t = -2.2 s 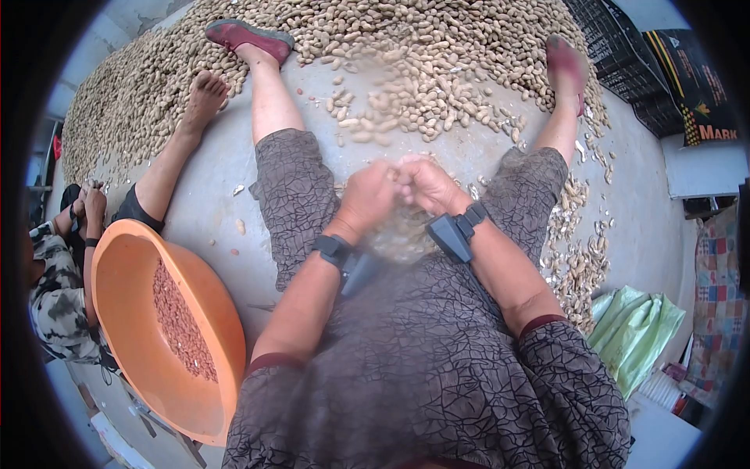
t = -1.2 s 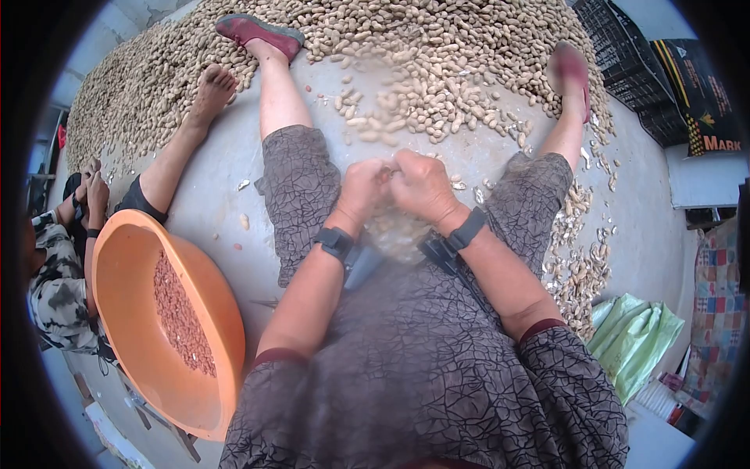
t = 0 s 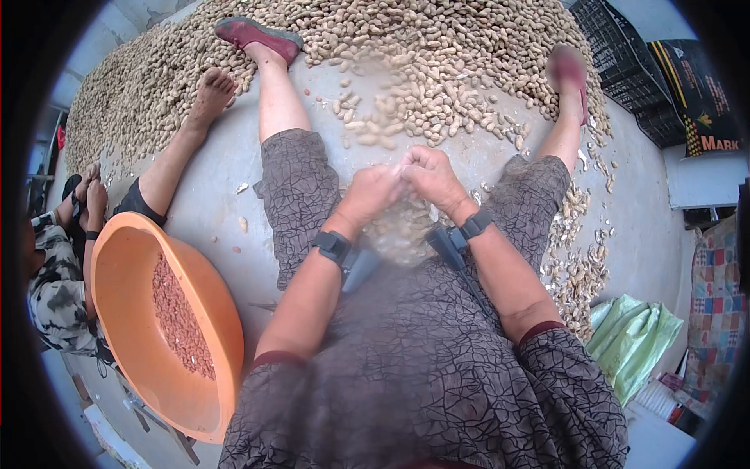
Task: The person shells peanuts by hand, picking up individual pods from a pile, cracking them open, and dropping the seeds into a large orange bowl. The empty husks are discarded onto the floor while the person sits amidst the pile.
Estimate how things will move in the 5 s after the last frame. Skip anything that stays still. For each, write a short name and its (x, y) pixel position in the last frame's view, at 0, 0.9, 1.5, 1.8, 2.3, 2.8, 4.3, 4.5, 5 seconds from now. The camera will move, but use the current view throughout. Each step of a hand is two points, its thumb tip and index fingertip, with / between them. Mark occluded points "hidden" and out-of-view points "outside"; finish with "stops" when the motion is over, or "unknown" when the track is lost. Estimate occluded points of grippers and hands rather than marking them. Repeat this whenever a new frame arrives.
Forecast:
peanut pod: (402, 168) (392, 165) (394, 165) (392, 167) (394, 169) (397, 175) (387, 172) (385, 170) (395, 168)
left hand: (402, 167)/(403, 185) (379, 164)/(391, 160) (385, 163)/(389, 170) (387, 165)/(389, 167) (388, 169)/(390, 173) (392, 173)/(389, 179) (380, 163)/(380, 173) (371, 158)/(375, 163) (384, 171)/(393, 178)

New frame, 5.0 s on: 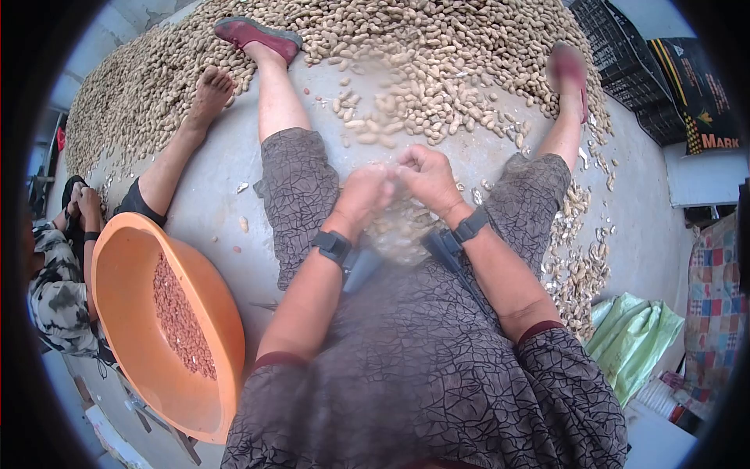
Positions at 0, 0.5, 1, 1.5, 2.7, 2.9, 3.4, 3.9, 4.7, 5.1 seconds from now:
peanut pod: hidden hidden (385, 138) (382, 154) (384, 164) (386, 164) hidden hidden (392, 166) (391, 158)
left hand: (384, 169)/(394, 177) (370, 167)/(376, 169) (364, 164)/(372, 160) (375, 156)/(382, 152) (385, 153)/(402, 163) (383, 150)/(402, 170) (397, 163)/(406, 175) (395, 165)/(408, 170) (390, 169)/(405, 171) (383, 157)/(392, 153)
right hand: (399, 166)/(399, 162) (403, 161)/(404, 157) (386, 141)/(394, 141) (388, 157)/(383, 163) (389, 163)/(376, 167) (388, 164)/(378, 168) (390, 166)/(381, 169) (397, 160)/(387, 166) (388, 166)/(384, 170) (396, 154)/(395, 166)

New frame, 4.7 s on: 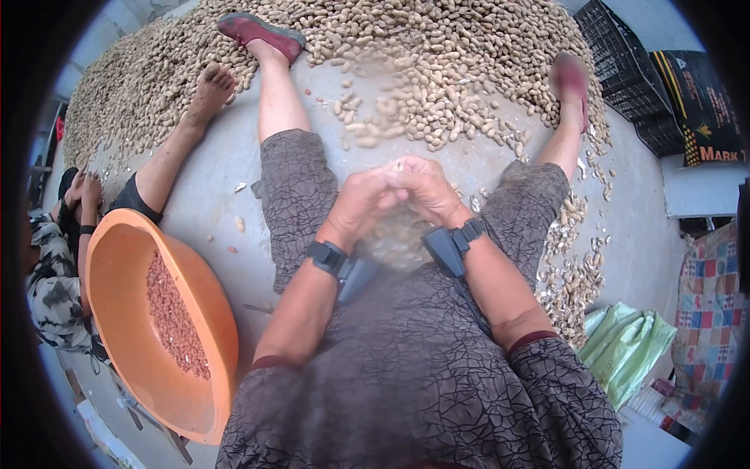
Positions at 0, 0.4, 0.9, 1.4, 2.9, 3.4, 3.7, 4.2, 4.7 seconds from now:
left hand: (392, 176)/(406, 178) (384, 163)/(393, 159) (382, 166)/(392, 165) (374, 161)/(385, 166) (375, 158)/(386, 166) (385, 165)/(391, 175) (391, 171)/(392, 181) (379, 164)/(385, 173) (388, 170)/(393, 181)
right hand: (390, 172)/(385, 177) (397, 161)/(396, 172) (393, 167)/(394, 175) (387, 169)/(387, 176) (405, 166)/(403, 166) (390, 179)/(397, 181) (395, 180)/(400, 178) (392, 182)/(394, 185) (400, 175)/(396, 171)

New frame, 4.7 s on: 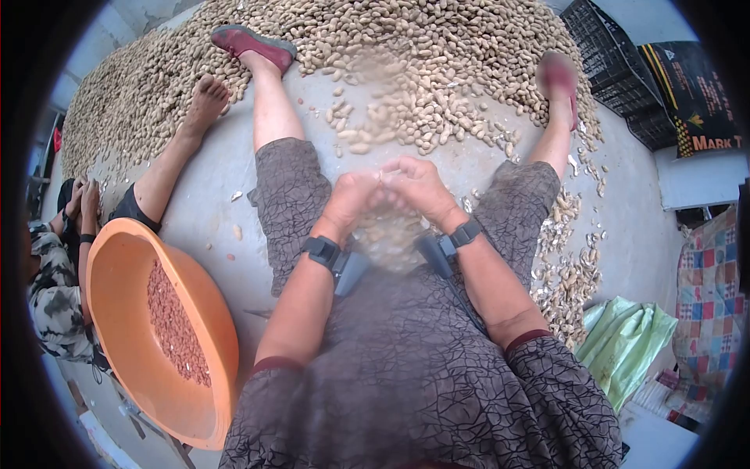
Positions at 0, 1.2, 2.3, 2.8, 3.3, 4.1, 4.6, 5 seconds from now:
peanut pod: hidden hidden (448, 145) (407, 163) (408, 169) (399, 180) (397, 188) (390, 182)
left hand: (379, 174)/(384, 184) (368, 157)/(378, 162) (381, 155)/(391, 154) (410, 172)/(412, 166) (402, 179)/(414, 168) (400, 193)/(415, 181) (393, 184)/(404, 183) (386, 177)/(397, 178)
right hand: (390, 178)/(387, 175) (485, 146)/(487, 140) (446, 140)/(459, 147) (403, 160)/(421, 176) (396, 176)/(390, 175) (399, 180)/(386, 177) (400, 180)/(404, 192) (522, 165)/(532, 163)

